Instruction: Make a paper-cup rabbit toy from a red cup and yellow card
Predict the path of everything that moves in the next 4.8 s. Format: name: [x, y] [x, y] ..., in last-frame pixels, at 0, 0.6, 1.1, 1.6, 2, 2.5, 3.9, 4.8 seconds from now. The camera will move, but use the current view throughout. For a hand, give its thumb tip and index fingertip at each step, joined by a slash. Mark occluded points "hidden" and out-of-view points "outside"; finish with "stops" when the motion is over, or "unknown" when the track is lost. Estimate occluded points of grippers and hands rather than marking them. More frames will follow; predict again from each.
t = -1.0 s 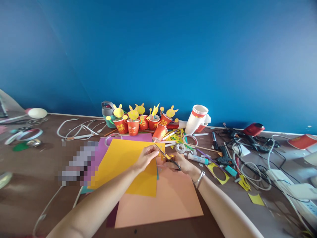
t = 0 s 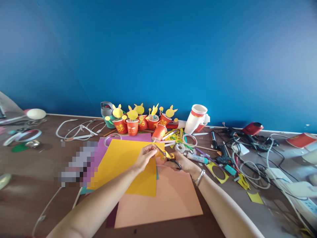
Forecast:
black-handled scissors: [168, 157] [179, 145] [179, 146] [180, 146] [176, 150] [177, 149] [169, 159] [170, 158]
large yellow card sheet: [126, 165] [126, 165] [126, 165] [126, 165] [124, 165] [125, 165] [139, 176] [140, 175]
pink drinking straw: [150, 151] [167, 163] [168, 173] stops
left hand: [158, 150]/[155, 154] [164, 162]/[166, 160] [165, 168]/[167, 169] [170, 174]/[174, 171] [158, 159]/[167, 156] [155, 154]/[160, 151] [153, 143]/[152, 137] [154, 141]/[149, 137]
right hand: [165, 165]/[168, 166] [175, 143]/[173, 145] [177, 142]/[173, 145] [176, 143]/[173, 143] [169, 150]/[173, 147] [174, 150]/[179, 138] [169, 166]/[170, 168] [168, 165]/[169, 166]

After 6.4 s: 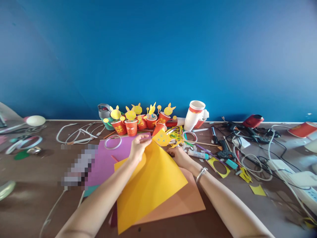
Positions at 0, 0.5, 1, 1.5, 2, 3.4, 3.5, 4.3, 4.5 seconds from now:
black-handled scissors: [170, 153] [170, 152] [170, 151] [172, 148] [178, 143] [167, 155] stops
large yellow card sheet: [149, 181] [155, 185] [144, 183] [114, 163] stops
small yellow card piece with drawn rabbit face: hidden [164, 140] [165, 151] [165, 151] [165, 145] [156, 140] stops
left hand: [153, 140]/[148, 137] [155, 142]/[151, 138] [151, 141]/[148, 137] [143, 140]/[145, 137] [165, 149]/[162, 148] [162, 144]/[164, 150] [161, 144]/[163, 149] [161, 144]/[163, 153] [161, 144]/[163, 153]

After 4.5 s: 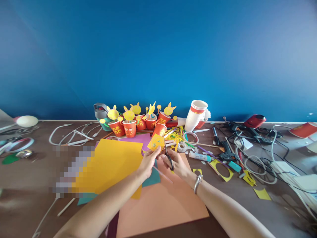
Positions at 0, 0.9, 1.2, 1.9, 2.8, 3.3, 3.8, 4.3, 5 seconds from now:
left hand: [161, 147]/[163, 156] [161, 146]/[162, 152] [160, 146]/[162, 151] [160, 146]/[161, 148] [160, 145]/[161, 147] [161, 146]/[163, 147] [159, 146]/[162, 144] [159, 144]/[160, 146] [162, 148]/[163, 148]

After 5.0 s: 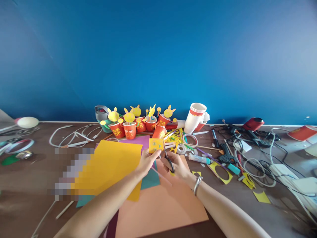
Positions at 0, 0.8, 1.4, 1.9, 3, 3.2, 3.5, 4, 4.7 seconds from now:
left hand: [162, 149]/[163, 150] [161, 149]/[162, 147] [157, 147]/[157, 149] [161, 148]/[164, 154] [159, 147]/[157, 153] [158, 146]/[157, 153] [156, 145]/[157, 150] [158, 147]/[161, 148] [156, 145]/[158, 149]

